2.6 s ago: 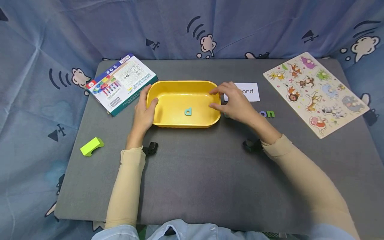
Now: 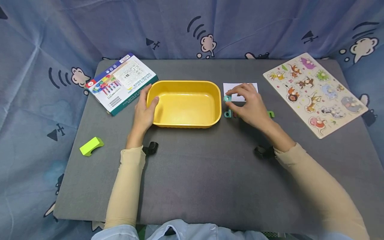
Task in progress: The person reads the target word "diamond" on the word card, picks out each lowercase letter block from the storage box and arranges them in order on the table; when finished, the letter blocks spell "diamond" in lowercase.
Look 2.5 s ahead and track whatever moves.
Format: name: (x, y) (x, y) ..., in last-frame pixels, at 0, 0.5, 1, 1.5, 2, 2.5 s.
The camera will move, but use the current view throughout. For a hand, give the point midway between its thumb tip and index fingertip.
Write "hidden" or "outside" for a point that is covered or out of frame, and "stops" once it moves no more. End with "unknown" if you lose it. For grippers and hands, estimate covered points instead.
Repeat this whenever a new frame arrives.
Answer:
teal lowercase letter d block: (227, 99) (268, 106) (267, 107) (267, 105) (276, 108) (279, 113)
right hand: (233, 100) (274, 106) (277, 108) (272, 105) (281, 108) (283, 113)

